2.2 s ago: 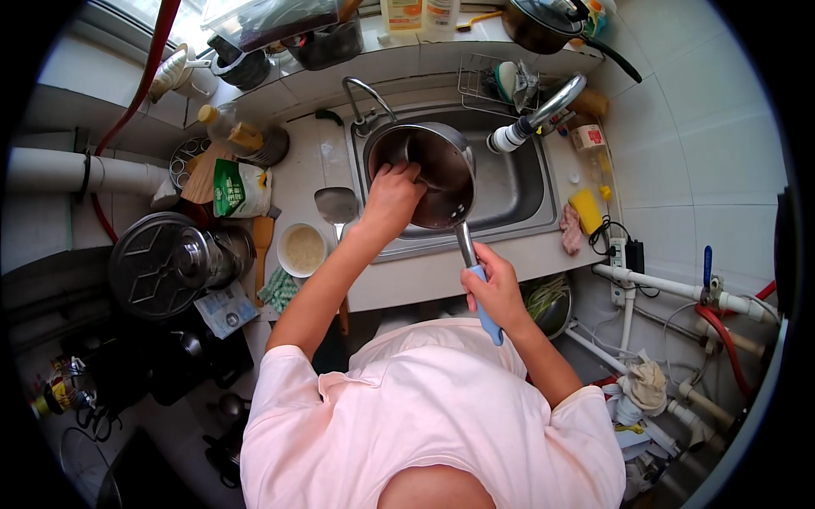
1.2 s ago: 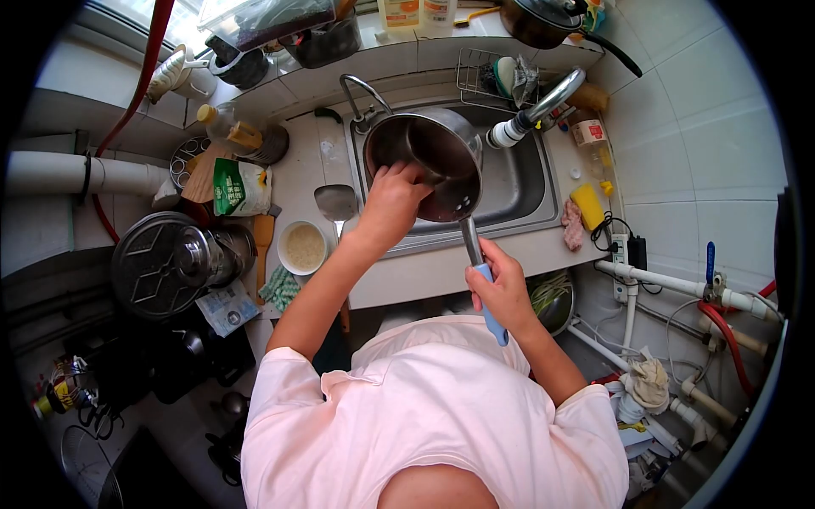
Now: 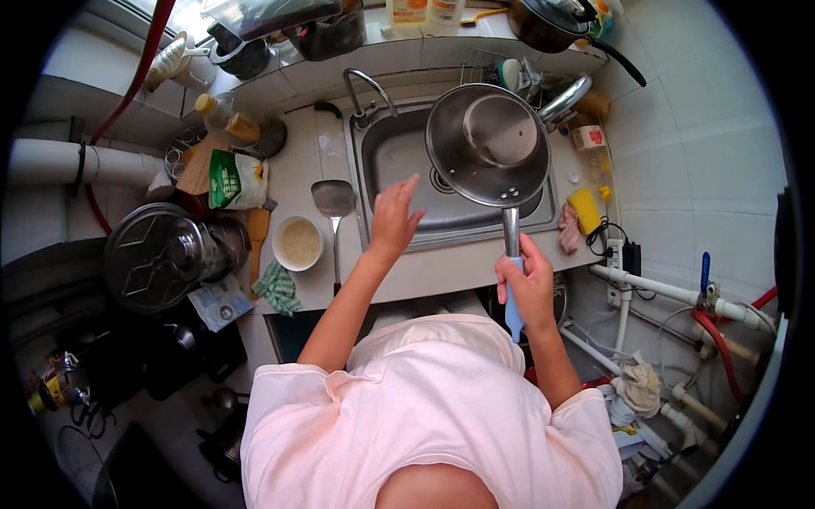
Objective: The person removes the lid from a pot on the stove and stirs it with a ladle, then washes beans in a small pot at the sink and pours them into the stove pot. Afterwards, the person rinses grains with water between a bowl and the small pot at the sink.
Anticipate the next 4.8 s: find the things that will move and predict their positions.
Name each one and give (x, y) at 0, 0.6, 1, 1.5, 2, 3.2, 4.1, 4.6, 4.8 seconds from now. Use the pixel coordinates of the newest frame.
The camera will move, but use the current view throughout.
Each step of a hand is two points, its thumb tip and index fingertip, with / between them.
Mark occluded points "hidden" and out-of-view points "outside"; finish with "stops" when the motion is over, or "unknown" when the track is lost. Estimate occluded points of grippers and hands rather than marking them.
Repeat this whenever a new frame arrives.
steel saucepan with blue handle: (489, 145) (473, 149) (430, 152) (409, 177) (265, 237) (241, 253) (290, 192) (318, 175) (328, 175)
left hand: (423, 201)/(415, 194) (296, 269)/(283, 267) (304, 263)/(296, 254) (338, 265)/(336, 257) (310, 282)/(318, 278) (272, 315)/(275, 314) (312, 266)/(314, 267) (333, 255)/(335, 256) (343, 254)/(344, 254)
right hand: (502, 260)/(501, 237) (488, 252)/(486, 227) (456, 248)/(444, 229) (439, 271)/(431, 248) (327, 285)/(324, 296) (260, 270)/(231, 257) (299, 230)/(268, 213) (318, 217)/(296, 206) (325, 215)/(306, 204)

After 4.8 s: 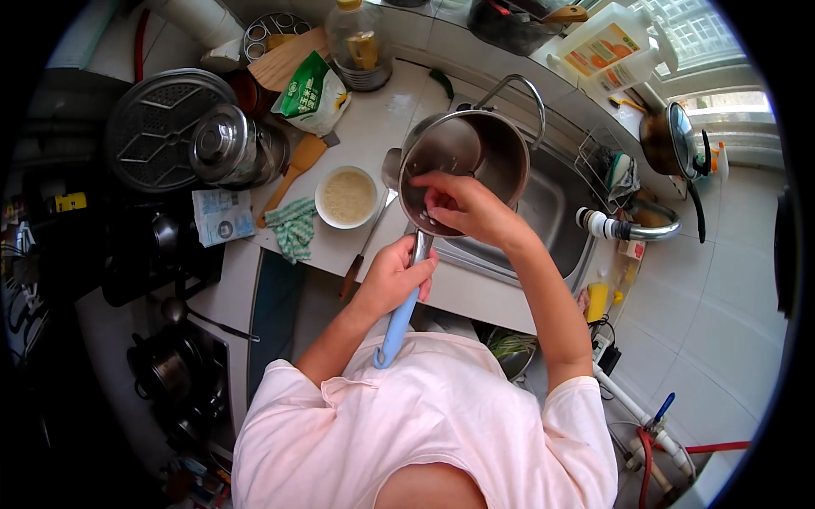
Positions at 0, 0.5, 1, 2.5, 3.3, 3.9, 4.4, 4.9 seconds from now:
steel saucepan with blue handle: (462, 172) (396, 152) (393, 153) (264, 204) (349, 206) (511, 246) (527, 255) (538, 260)
white bowl of grains: (346, 197) (346, 197) (346, 197) (347, 199) (442, 235) (574, 289) (588, 297) (596, 296)
left hand: (434, 261)/(433, 259) (393, 240)/(395, 236) (391, 237)/(394, 236) (285, 280)/(288, 277) (339, 273)/(341, 273) (475, 290)/(476, 291) (493, 295)/(493, 295) (503, 300)/(502, 300)
right hand: (436, 210)/(420, 185) (496, 199)/(476, 168) (530, 218)/(509, 183) (360, 211)/(365, 205) (465, 257)/(471, 232) (562, 305)/(574, 292) (580, 310)/(594, 298) (585, 310)/(612, 297)

